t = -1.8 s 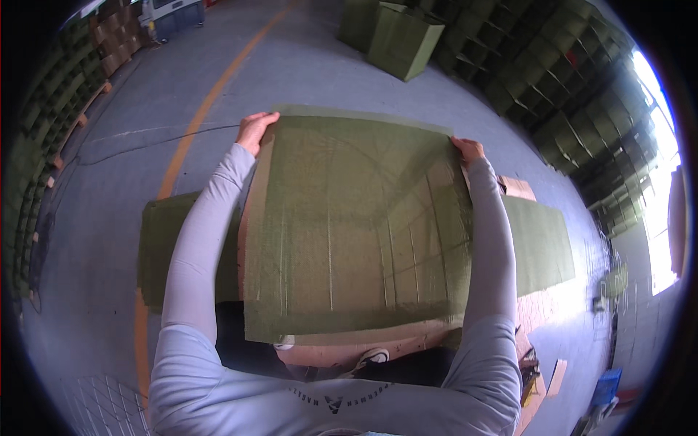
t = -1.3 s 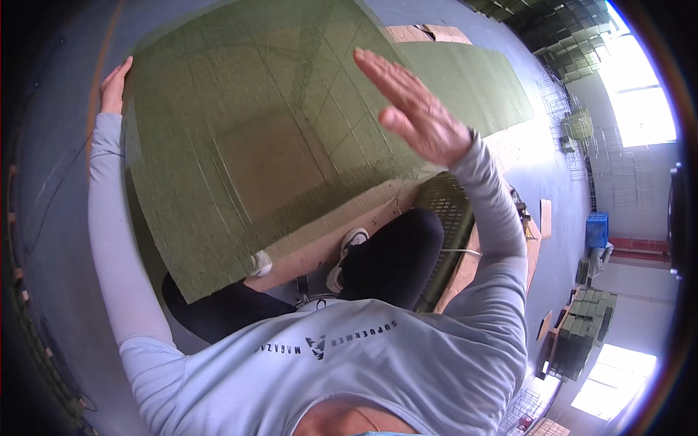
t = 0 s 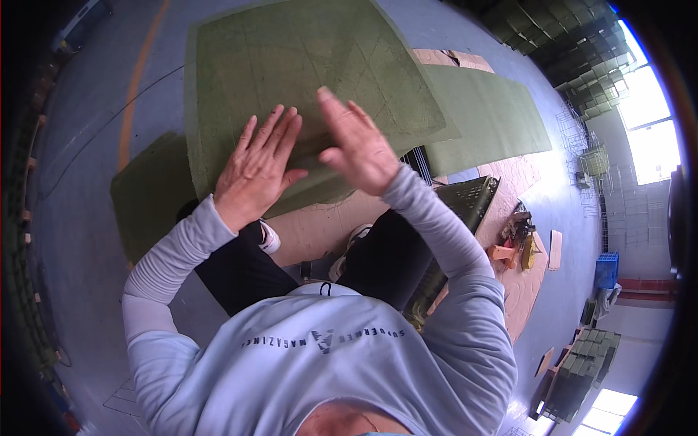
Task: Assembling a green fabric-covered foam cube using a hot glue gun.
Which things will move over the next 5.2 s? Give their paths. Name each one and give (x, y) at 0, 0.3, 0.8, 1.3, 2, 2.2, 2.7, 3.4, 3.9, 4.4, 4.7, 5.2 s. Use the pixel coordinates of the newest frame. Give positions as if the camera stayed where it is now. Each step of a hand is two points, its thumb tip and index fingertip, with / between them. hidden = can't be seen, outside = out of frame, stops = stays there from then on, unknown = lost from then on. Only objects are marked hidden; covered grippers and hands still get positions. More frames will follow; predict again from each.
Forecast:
left hand: (297, 172)/(293, 116) (281, 167)/(273, 116) (319, 167)/(310, 115) (272, 171)/(247, 113) (310, 178)/(296, 116) (310, 174)/(295, 114) (270, 161)/(248, 109) (188, 88)/(190, 89) (189, 89)/(195, 91) (187, 80)/(192, 86) (179, 55)/(176, 50) unknown
right hand: (325, 155)/(334, 93) (367, 138)/(388, 88) (320, 159)/(319, 110) (360, 143)/(377, 90) (401, 118)/(412, 90) (404, 108)/(414, 83) (423, 76)/(419, 84) (418, 61)/(411, 69) (418, 57)/(412, 62) (415, 55)/(407, 60) (407, 26)/(411, 18) (376, 25)/(385, 20)

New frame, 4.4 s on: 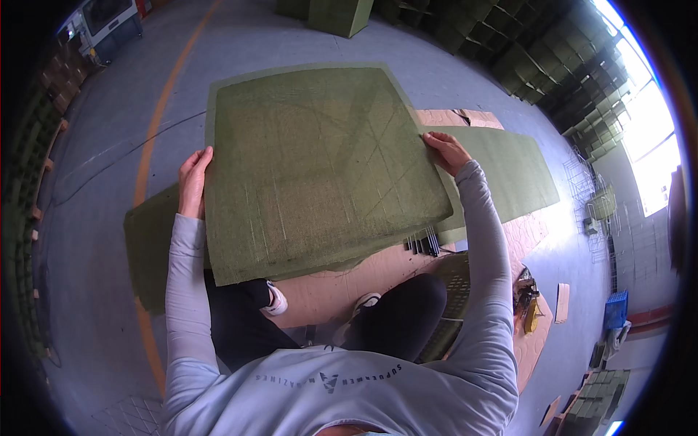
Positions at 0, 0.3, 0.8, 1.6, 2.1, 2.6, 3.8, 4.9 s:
left hand: (206, 148)/(212, 154) (199, 121)/(197, 113) unknown
right hand: (426, 132)/(419, 137) (420, 104)/(423, 93) (390, 102)/(399, 93) (419, 118)/(418, 92) (393, 197)/(400, 140) (347, 206)/(364, 145) (284, 253)/(316, 174) (460, 204)/(475, 192)

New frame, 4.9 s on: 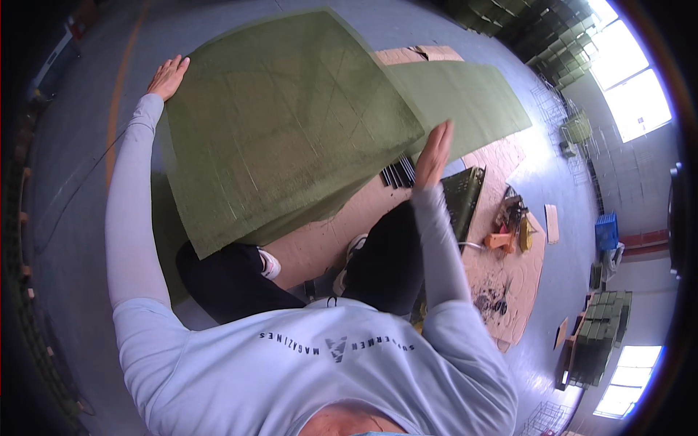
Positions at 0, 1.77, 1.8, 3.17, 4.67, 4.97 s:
green fabric-covered cube: (286, 131) (308, 122) (307, 122) (309, 119) (313, 126) (310, 127)
orange hot glue gun: (505, 227) (505, 227) (505, 227) (489, 213) (448, 177) (444, 157)
left hand: (186, 61)/(174, 55) (330, 23)/(307, 34) (328, 23)/(303, 36) (392, 174)/(391, 124) (388, 227)/(398, 215) (386, 228)/(398, 216)
right hand: (430, 121)/(442, 110) (380, 33)/(380, 30) (382, 33)/(382, 31) (476, 220)/(481, 230) (442, 212)/(453, 193) (440, 190)/(450, 175)

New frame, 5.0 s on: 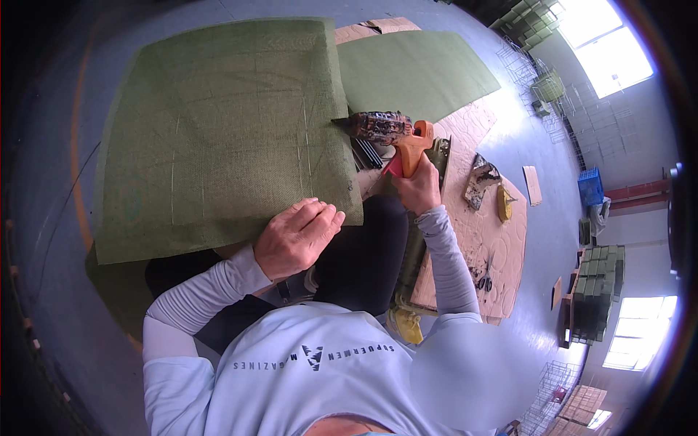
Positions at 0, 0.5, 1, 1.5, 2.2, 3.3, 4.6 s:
orange hot glue gun: (397, 135) (388, 107) (380, 74) (372, 46) (371, 46) (403, 168) (401, 182)
left hand: (330, 230)/(340, 216) (326, 230)/(339, 215) (332, 229)/(339, 215) (335, 232)/(340, 215) (336, 231)/(343, 215) (154, 149)/(123, 129) (111, 169)/(93, 168)
right hand: (397, 173)/(407, 154) (391, 148)/(401, 135) (383, 115)/(397, 108) (374, 82)/(385, 82) (374, 78)/(385, 78) (401, 201)/(409, 183) (397, 217)/(406, 200)

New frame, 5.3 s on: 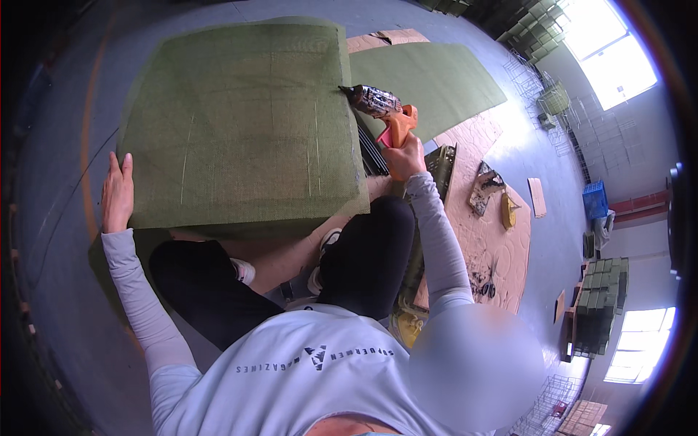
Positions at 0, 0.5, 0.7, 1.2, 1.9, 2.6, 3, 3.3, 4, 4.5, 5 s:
green fabric-covered cube: (245, 131) (244, 128) (247, 128) (245, 133) (234, 131) (228, 130) (241, 124) (247, 137) (258, 138) (253, 141) (277, 137)
orange hot glue gun: (389, 111) (377, 68) (374, 60) (394, 114) (487, 211) (473, 197) (485, 195) stops
left hand: (127, 155)/(110, 155) (128, 157)/(111, 156) (128, 157)/(112, 156) (124, 156)/(110, 154) (118, 155)/(105, 149) (116, 160)/(106, 156) (120, 151)/(129, 153) (150, 197)/(163, 188) (316, 8)/(315, 7) (287, 11)/(259, 35) (225, 6)/(223, 17)
right hand: (385, 148)/(396, 142) (375, 101)/(383, 101) (370, 89)/(380, 89) (396, 151)/(404, 146) (459, 223)/(462, 226) (465, 203)/(475, 214) (369, 215)/(358, 184) (396, 124)/(370, 107) (328, 23)/(329, 23) (338, 34)/(347, 42) (410, 59)/(399, 62)

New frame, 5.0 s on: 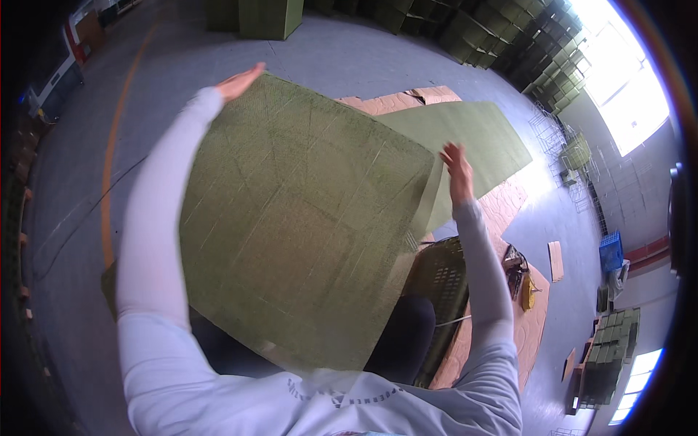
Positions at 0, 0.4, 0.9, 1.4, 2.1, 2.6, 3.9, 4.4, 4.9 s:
green fabric-covered cube: (300, 218) (270, 224) (273, 224) (293, 225) (279, 236) (265, 223) (272, 225) (267, 233) (270, 227)
left hand: (245, 61)/(242, 69) (128, 192)/(160, 200) (237, 83)/(235, 74) (277, 89)/(262, 104) (198, 93)/(190, 100) (134, 251)/(169, 246) (160, 306)/(159, 305) (162, 317)/(160, 313) (156, 326)/(153, 311)
right hand: (448, 145)/(433, 141) (409, 264)/(377, 247) (352, 86)/(346, 78) (312, 93)/(324, 102) (390, 107)/(392, 111) (438, 279)/(403, 262) (434, 275)/(426, 275) (433, 280)/(427, 282) (425, 288)/(419, 287)

